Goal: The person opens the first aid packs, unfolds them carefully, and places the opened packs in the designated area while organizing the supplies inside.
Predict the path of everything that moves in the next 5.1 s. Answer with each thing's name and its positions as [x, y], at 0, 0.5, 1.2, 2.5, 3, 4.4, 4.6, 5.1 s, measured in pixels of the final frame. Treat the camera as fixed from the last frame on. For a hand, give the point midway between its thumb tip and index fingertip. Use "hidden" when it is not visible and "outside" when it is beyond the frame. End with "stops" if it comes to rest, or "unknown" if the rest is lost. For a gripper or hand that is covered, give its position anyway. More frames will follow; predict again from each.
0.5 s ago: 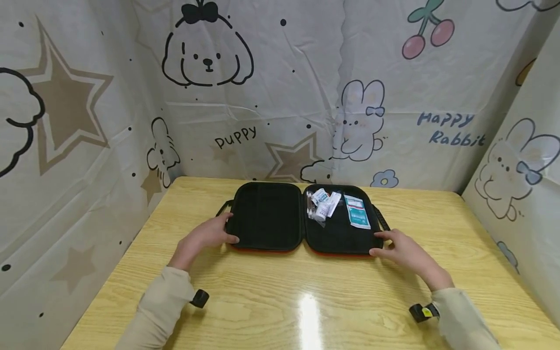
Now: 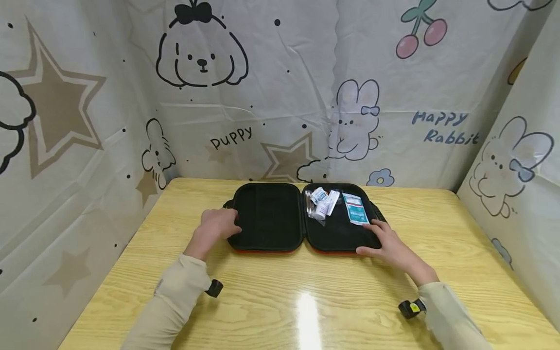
wrapped gauze roll: [321, 209] [321, 209] [320, 209] [310, 207] [281, 205] [247, 226] [252, 228] [266, 227]
left hand: [241, 222] [283, 210] [317, 205] [307, 207] [279, 207] [246, 226] [251, 228] [262, 225]

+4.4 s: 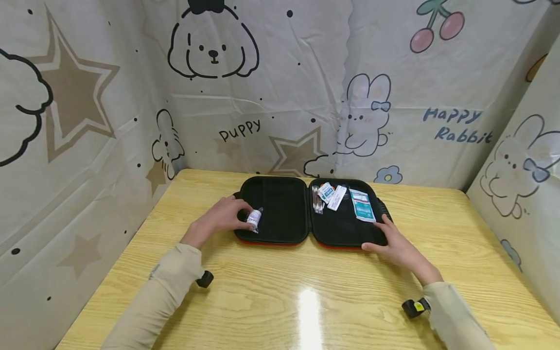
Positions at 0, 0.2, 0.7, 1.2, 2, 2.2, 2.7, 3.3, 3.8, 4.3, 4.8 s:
wrapped gauze roll: [254, 219] [259, 221] [272, 221] [270, 219] [287, 222] stops
left hand: [253, 219] [258, 221] [269, 218] [260, 209] [273, 202] [269, 198] [288, 188] [321, 192] [332, 196] stops

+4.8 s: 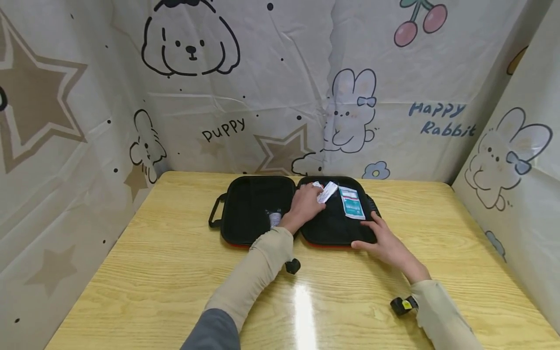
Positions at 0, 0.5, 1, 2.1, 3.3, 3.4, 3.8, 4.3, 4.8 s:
white adhesive bandage strip: [327, 193] [312, 183] [285, 186] [240, 212] [251, 226] [256, 228] stops
left hand: [322, 196] [305, 192] [280, 194] [236, 218] [249, 225] [251, 225] [250, 219] [270, 199] [295, 193]

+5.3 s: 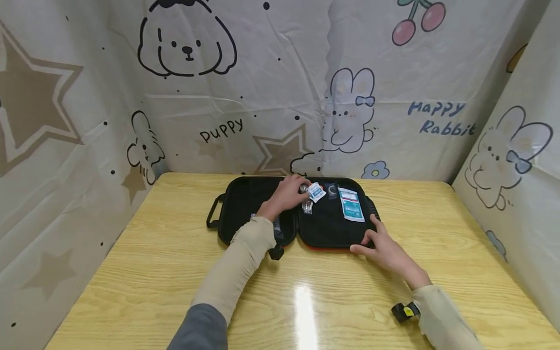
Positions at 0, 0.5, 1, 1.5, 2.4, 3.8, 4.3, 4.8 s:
small alcohol wipe sachet: [316, 192] [317, 192] [313, 186] [274, 187] [229, 204] [263, 206] stops
left hand: [309, 189] [316, 191] [311, 185] [272, 190] [230, 206] [253, 204] [250, 201] [262, 190]

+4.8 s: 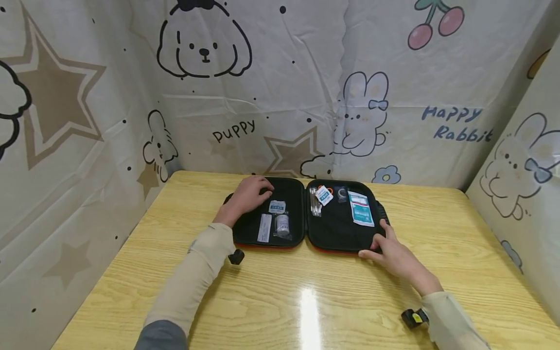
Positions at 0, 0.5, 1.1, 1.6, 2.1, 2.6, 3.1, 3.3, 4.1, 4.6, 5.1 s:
small alcohol wipe sachet: [324, 195] [324, 195] [325, 196] [325, 195] [302, 183] [270, 187] [247, 199] [249, 201] [256, 205] [262, 205] [268, 206]
left hand: [272, 191] [300, 190] [321, 193] [322, 192] [299, 180] [266, 181] [249, 192] [251, 195] [258, 196] [259, 205] [259, 204]
right hand: [363, 252] [364, 246] [371, 232] stops

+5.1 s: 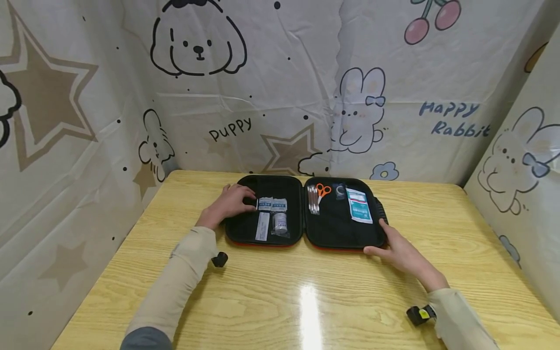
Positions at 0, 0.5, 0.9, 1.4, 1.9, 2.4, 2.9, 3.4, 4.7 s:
left hand: [256, 203] [259, 203] [262, 198] [289, 198] [307, 198] stops

